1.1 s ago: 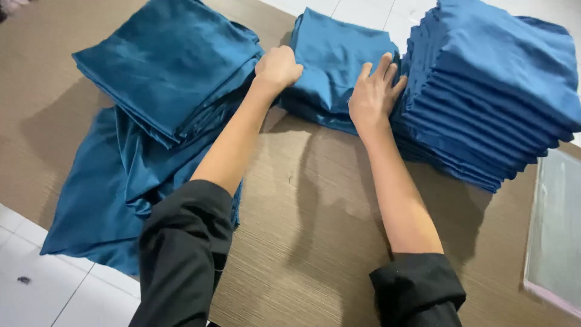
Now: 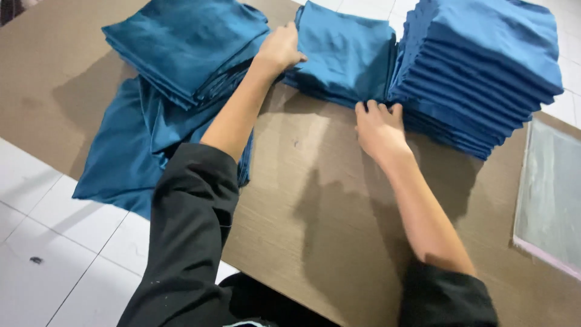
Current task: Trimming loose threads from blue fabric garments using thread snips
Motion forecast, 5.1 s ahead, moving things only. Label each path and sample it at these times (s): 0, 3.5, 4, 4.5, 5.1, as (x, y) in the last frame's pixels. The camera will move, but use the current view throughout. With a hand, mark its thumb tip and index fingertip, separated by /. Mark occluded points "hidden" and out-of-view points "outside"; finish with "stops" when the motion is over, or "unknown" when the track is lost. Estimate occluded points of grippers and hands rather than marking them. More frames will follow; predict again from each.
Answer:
teal satin trousers: (115, 153) (143, 179) (238, 180) (373, 182) (366, 208)
folded teal satin garment: (345, 53) (339, 84) stops
left hand: (307, 59)/(293, 38) (139, 116)/(122, 112) unknown

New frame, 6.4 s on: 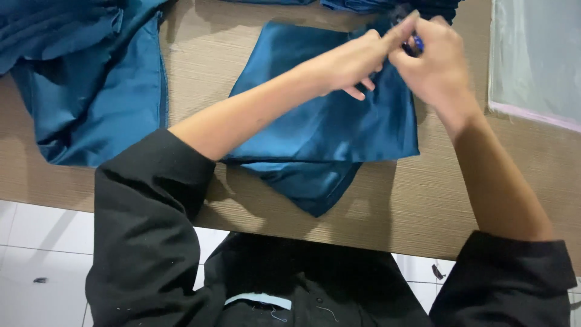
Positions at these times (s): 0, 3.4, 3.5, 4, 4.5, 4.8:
teal satin trousers: (322, 118) (302, 116) (308, 115) (294, 97) (287, 120) (288, 121)
blue-handled thread snips: (411, 38) (418, 144) (424, 145) (406, 169) (412, 140) (410, 133)
left hand: (406, 23)/(406, 51) (281, 46)/(286, 25) (297, 104)/(305, 85) (326, 131)/(320, 128) (324, 109)/(318, 115) (327, 103)/(337, 96)
right hand: (396, 43)/(408, 47) (400, 151)/(406, 120) (420, 154)/(416, 126) (384, 206)/(378, 152) (385, 136)/(390, 132) (386, 132)/(397, 120)

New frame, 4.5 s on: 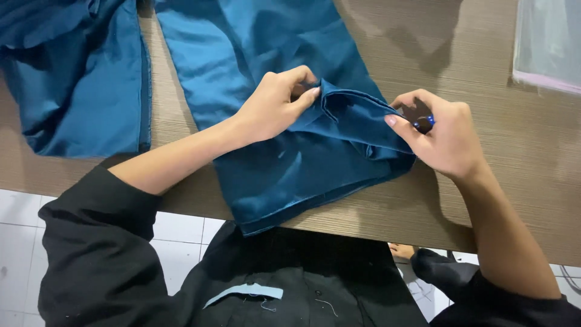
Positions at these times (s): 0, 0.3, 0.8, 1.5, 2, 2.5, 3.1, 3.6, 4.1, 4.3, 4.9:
teal satin trousers: (277, 104) (278, 106) (279, 106) (279, 96) (283, 84) (280, 86) (274, 94) stops
blue-handled thread snips: (420, 123) (417, 115) (419, 156) (411, 151) (408, 150) (410, 144) (409, 141) (406, 131) (406, 135) (407, 128) (381, 134)
left hand: (318, 91)/(313, 98) (316, 85)/(326, 76) (294, 197)/(283, 185) (285, 145)/(272, 143) (283, 143)/(282, 118) (371, 158)/(370, 132) (374, 146)/(372, 141) (366, 130)/(370, 133) (353, 122)/(364, 128) (363, 126)/(364, 130) (363, 125)/(366, 131)
right hand: (389, 119)/(395, 115) (390, 115)/(403, 101) (394, 174)/(389, 163) (394, 165)/(392, 151) (384, 158)/(380, 155) (387, 151)/(390, 155) (380, 151)/(374, 155) (385, 144)/(376, 147) (402, 143)/(415, 151) (402, 132)/(439, 149) (385, 135)/(415, 148)

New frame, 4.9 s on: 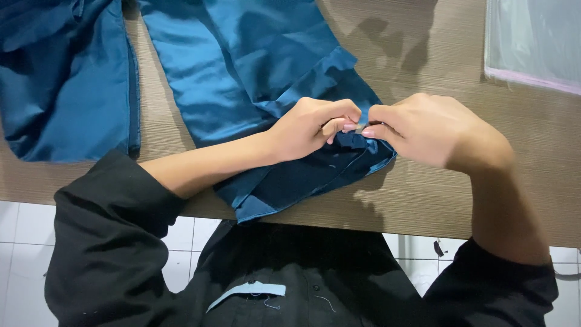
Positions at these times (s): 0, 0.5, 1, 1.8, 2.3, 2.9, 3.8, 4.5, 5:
teal satin trousers: (265, 93) (265, 92) (266, 92) (264, 90) (264, 90) (263, 90) (260, 91) (257, 80) (257, 79)
blue-handled thread snips: (367, 128) (366, 129) (367, 128) (361, 125) (359, 125) (364, 117) (355, 126) stops
left hand: (349, 120)/(352, 125) (339, 126)/(351, 127) (347, 124)/(352, 124) (347, 113)/(355, 121) (343, 114)/(352, 118) (351, 99)/(350, 106) (346, 93)/(340, 100) (335, 90)/(342, 95) (335, 90)/(341, 95)
right hand: (370, 129)/(398, 141) (372, 130)/(400, 142) (372, 127)/(402, 141) (362, 130)/(384, 138) (360, 129)/(386, 137) (366, 123)/(381, 125) (360, 128)/(385, 134) (363, 123)/(366, 131) (357, 124)/(364, 130)

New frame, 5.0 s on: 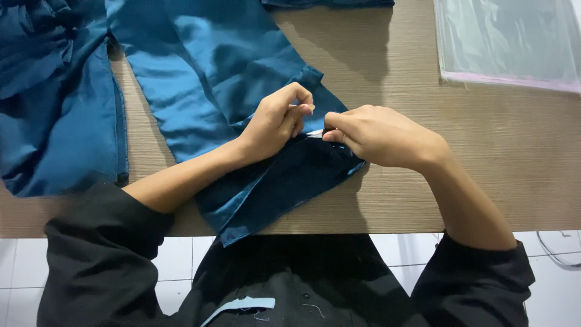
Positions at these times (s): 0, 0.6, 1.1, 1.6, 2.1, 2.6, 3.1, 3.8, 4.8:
teal satin trousers: (231, 102) (244, 107) (230, 110) (244, 117) (252, 119) (248, 118) (244, 115) (247, 118) (248, 119)
blue-handled thread snips: (322, 134) (344, 138) (346, 143) (369, 107) (361, 113) (354, 155) (344, 161) (335, 153) (318, 195)
left hand: (305, 104)/(310, 108) (259, 117)/(251, 131) (201, 229)/(208, 201) (268, 116)/(264, 103) (250, 99)/(239, 78) (259, 218)/(261, 198) (248, 175)/(240, 175) (264, 221)/(248, 201) (249, 203)/(241, 200)
right hand: (327, 132)/(335, 138) (339, 161)/(341, 137) (328, 161)/(324, 160) (347, 115)/(355, 101) (348, 127)/(351, 100) (356, 180)/(342, 158) (345, 183)/(342, 160) (345, 154)/(328, 144) (301, 191)/(299, 192)

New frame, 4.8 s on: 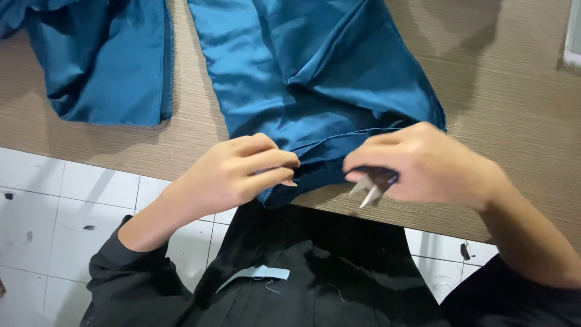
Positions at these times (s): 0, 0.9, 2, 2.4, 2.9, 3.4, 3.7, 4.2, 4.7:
teal satin trousers: (310, 77) (305, 63) (308, 66) (305, 65) (302, 65) (302, 65) (301, 64) (299, 65) (293, 51)
blue-handled thread snips: (374, 183) (300, 145) (301, 135) (307, 132) (298, 140) (293, 144) (294, 143) (290, 143) (286, 140)
left hand: (294, 177)/(286, 172) (262, 151)/(260, 152) (281, 159)/(268, 144) (279, 160)/(272, 157) (270, 142)/(266, 142) (272, 143)/(267, 143) (270, 144)/(267, 144) (270, 147)/(264, 150) (273, 148)/(265, 154)
right hand: (355, 174)/(352, 175) (308, 148)/(303, 141) (319, 131)/(281, 109) (322, 132)/(301, 120) (301, 147)/(326, 141) (293, 151)/(318, 147) (294, 151)/(319, 145) (290, 149)/(312, 142) (289, 149)/(301, 142)

